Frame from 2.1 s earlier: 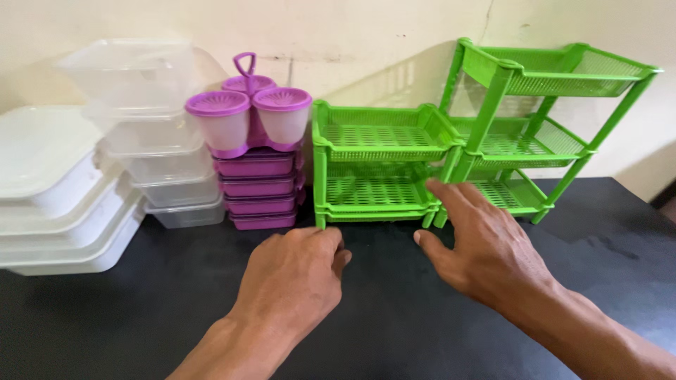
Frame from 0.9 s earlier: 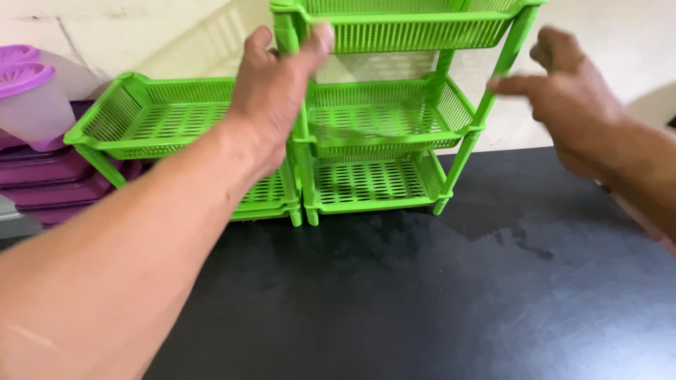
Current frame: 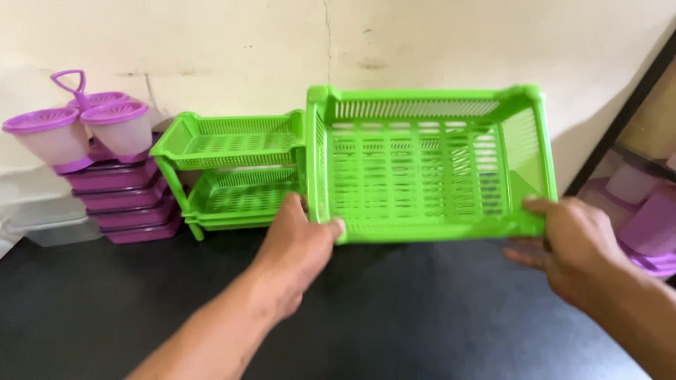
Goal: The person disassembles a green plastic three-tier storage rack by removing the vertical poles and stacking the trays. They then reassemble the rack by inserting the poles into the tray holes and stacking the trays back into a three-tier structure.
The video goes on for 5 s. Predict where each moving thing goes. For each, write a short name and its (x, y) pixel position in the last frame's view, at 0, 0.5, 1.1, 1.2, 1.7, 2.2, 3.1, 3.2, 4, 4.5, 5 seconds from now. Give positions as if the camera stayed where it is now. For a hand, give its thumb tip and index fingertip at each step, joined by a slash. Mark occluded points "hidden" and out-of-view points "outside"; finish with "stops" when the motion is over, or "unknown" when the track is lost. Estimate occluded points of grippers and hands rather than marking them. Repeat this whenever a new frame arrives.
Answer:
green plastic tiered rack: (417, 174) (411, 282) (322, 291) (317, 292) (346, 299) (306, 323) (188, 291) (187, 287) (189, 304) (207, 308) (217, 312)
green slotted plastic tray: (428, 164) (468, 327) (408, 344) (403, 343) (452, 364) (417, 329) (300, 268) (304, 268) (298, 291) (299, 296) (328, 305)
left hand: (339, 225)/(324, 204) outside outside outside outside/(347, 295) outside/(290, 347) (297, 348)/(297, 314) (293, 349)/(300, 306) (278, 248)/(278, 217) (293, 226)/(304, 204) (277, 233)/(327, 210)
right hand: (528, 201)/(522, 202) (560, 348)/(558, 339) (435, 289)/(413, 284) (428, 273)/(407, 276) (465, 330)/(455, 315) (428, 305)/(418, 279) (316, 332)/(308, 297) (328, 324)/(318, 290) (311, 212)/(338, 188) (298, 219)/(302, 206) (330, 230)/(333, 214)

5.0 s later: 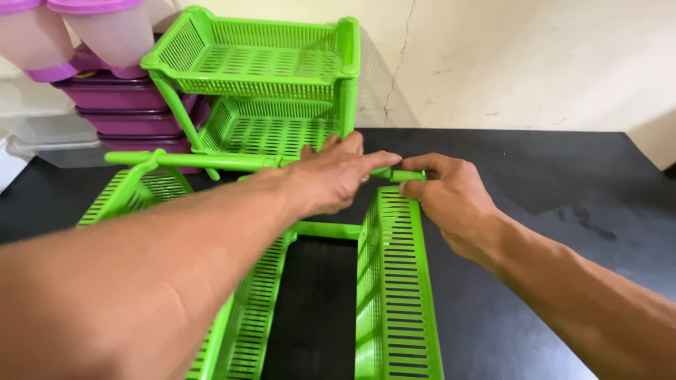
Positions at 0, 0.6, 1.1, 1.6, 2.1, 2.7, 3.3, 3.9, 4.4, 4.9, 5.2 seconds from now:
green plastic tiered rack: (259, 274) (165, 272) (251, 281) (262, 316) (230, 328) (220, 298) (251, 291) (282, 273) (224, 268) (140, 234) (172, 207)
green slotted plastic tray: (396, 285) (424, 200) (613, 202) (509, 271) (573, 281) (408, 197) (426, 233) (498, 264) (558, 224) (527, 236) (548, 262)
green plastic pole: hidden hidden hidden hidden hidden hidden (428, 355) outside (359, 375) (383, 303) (398, 107)
green plastic pole: hidden hidden hidden hidden hidden hidden hidden (379, 340) (346, 301) (379, 211) (374, 158)
left hand: (333, 186)/(397, 161) (260, 24)/outside outside (515, 168)/(479, 84) (405, 116)/(481, 59) (469, 338)/(510, 251) (295, 168)/(287, 124) (342, 115)/(412, 65) (289, 95)/(368, 47) outside outside
right hand: (400, 188)/(402, 166) (423, 195)/(407, 197) (538, 33)/(493, 65) (492, 95)/(472, 97) (567, 89)/(531, 88) (501, 180)/(490, 158) (521, 281)/(495, 256) (526, 111)/(520, 91) (675, 59)/(640, 43) (499, 204)/(491, 171) (470, 284)/(475, 244)

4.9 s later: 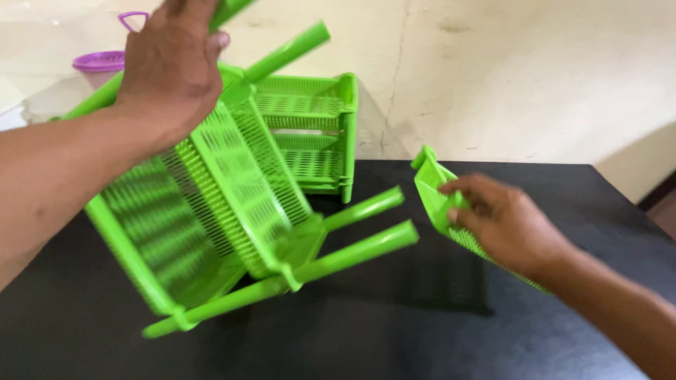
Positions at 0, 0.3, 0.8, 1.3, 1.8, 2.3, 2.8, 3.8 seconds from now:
green plastic tiered rack: (222, 195) (232, 191) (205, 205) stops
green slotted plastic tray: (459, 222) (492, 252) (458, 279) (453, 289) (439, 261) (358, 234) (402, 274) (370, 261)
small green oval cap: hidden (419, 193) (371, 239) (374, 242) (412, 174) (315, 156) (447, 160) (507, 312)
small green oval cap: hidden (519, 226) (486, 235) (497, 240) (519, 253) (421, 215) (483, 304) (417, 217)
small green oval cap: hidden (581, 300) (556, 300) (554, 322) (519, 355) (435, 294) (442, 294) (456, 293)
small green oval cap: hidden hidden hidden hidden hidden (292, 256) (342, 236) (322, 318)
green plastic pole: (357, 253) (358, 133) (175, 171) stops
green plastic pole: (362, 209) (332, 177) (278, 121) stops
left hand: (222, 37)/(221, 0) (118, 72)/(86, 42) (158, 198)/(125, 178) (383, 302)/(352, 285) (392, 231)/(381, 211) (313, 204)/(301, 159) (425, 190)/(424, 165) (321, 241)/(298, 217)
right hand: (451, 209)/(447, 188) (441, 279)/(445, 249) (404, 321)/(388, 296) (486, 361)/(464, 323) (456, 300)/(460, 271) (435, 218)/(431, 188) (443, 164)/(445, 150) (510, 312)/(517, 310)

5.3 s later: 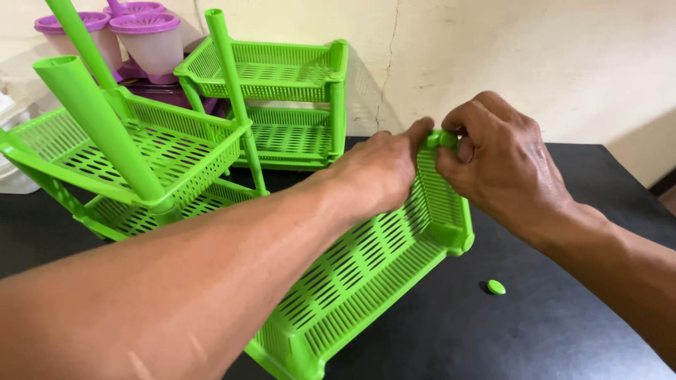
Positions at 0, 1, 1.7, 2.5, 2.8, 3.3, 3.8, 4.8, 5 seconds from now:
green slotted plastic tray: (359, 264) (367, 240) (418, 248) (399, 271) (387, 274) (350, 240) (362, 233) (369, 287) (373, 288)
small green oval cap: (447, 139) (514, 295) (509, 280) stops
small green oval cap: (467, 242) (426, 145) (508, 142) (481, 156) (473, 160) (495, 269) (512, 291) stops
small green oval cap: (314, 369) (429, 331) (486, 338) (486, 347) (466, 342) (454, 265) (468, 211) (456, 192) (455, 199)
left hand: (403, 171)/(425, 114) (326, 184)/(294, 126) (423, 152)/(350, 69) (412, 180)/(448, 159) (401, 181)/(420, 168) (350, 161)/(368, 129) (305, 181)/(294, 138) (425, 214)/(440, 193) (407, 220)/(438, 198)
right hand: (444, 150)/(452, 135) (523, 293)/(521, 286) (481, 155)/(476, 137) (462, 166)/(467, 157) (460, 170)/(470, 155) (489, 275)/(495, 267) (475, 236)/(486, 205) (452, 201)/(455, 188) (453, 206)/(464, 201)

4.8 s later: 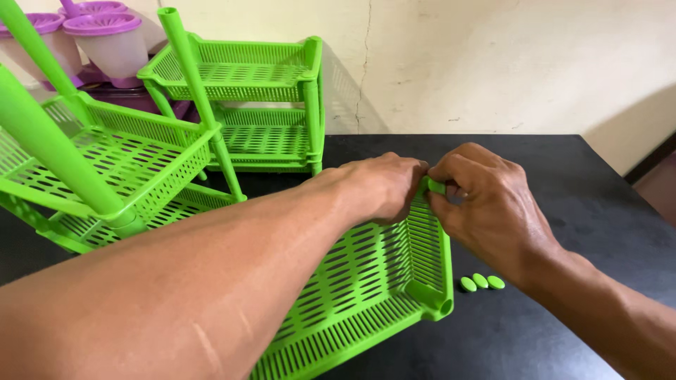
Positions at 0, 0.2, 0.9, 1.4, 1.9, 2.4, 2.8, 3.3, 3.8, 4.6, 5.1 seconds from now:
green slotted plastic tray: (354, 285) (357, 286) (370, 285) (360, 271) (388, 205) (379, 189) (331, 194) (331, 223) (379, 221) (410, 202) (413, 187)
small green oval cap: (435, 187) (435, 194) (446, 188) (443, 147) (435, 138) (457, 157) (491, 239) (504, 303) stops
left hand: (407, 209)/(422, 187) (389, 216)/(420, 192) (415, 204)/(417, 200) (401, 205)/(387, 167) (364, 194)/(361, 147) (348, 204)/(365, 138) (322, 171)/(312, 115) (283, 177)/(276, 177) (319, 221)/(290, 221) (378, 284)/(385, 279) (292, 275)/(287, 269)
right hand: (432, 195)/(435, 182) (433, 200)/(444, 196) (451, 210)/(467, 200) (439, 165)/(439, 142) (442, 117)/(434, 129) (460, 154)/(469, 163) (490, 241)/(493, 243) (506, 286)/(517, 293) (448, 249)/(450, 252) (391, 253)/(408, 232) (481, 242)/(458, 223)

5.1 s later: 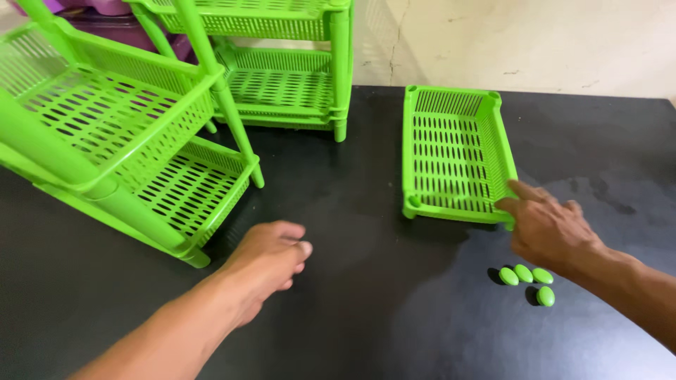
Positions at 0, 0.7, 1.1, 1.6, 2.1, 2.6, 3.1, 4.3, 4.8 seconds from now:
green plastic tiered rack: (121, 137) (111, 150) (154, 147) (162, 145) (166, 143) (167, 144) (181, 143) (197, 177) (195, 169)
green slotted plastic tray: (454, 156) (434, 157) stops
green plastic pole: (44, 142) (44, 142) (216, 66) (175, 54) outside (493, 276) (539, 294) hidden (513, 311)
green plastic pole: (199, 34) (199, 34) (199, 34) (199, 34) (199, 34) (199, 34) (199, 34) (362, 78) outside
left hand: (307, 245)/(302, 237) (208, 172)/(202, 123) (259, 168)/(251, 176) (269, 169)/(258, 178) (267, 186)/(268, 167) (314, 138)/(287, 135) (324, 154)/(300, 139) (293, 233)/(316, 147) (281, 238)/(308, 144)
right hand: (527, 227)/(501, 202) (200, 158)/(238, 94) (240, 99)/(276, 85) (212, 93)/(253, 68) outside (488, 280)/(500, 257) (535, 285)/(557, 276) (309, 97)/(331, 108) outside/(489, 5)

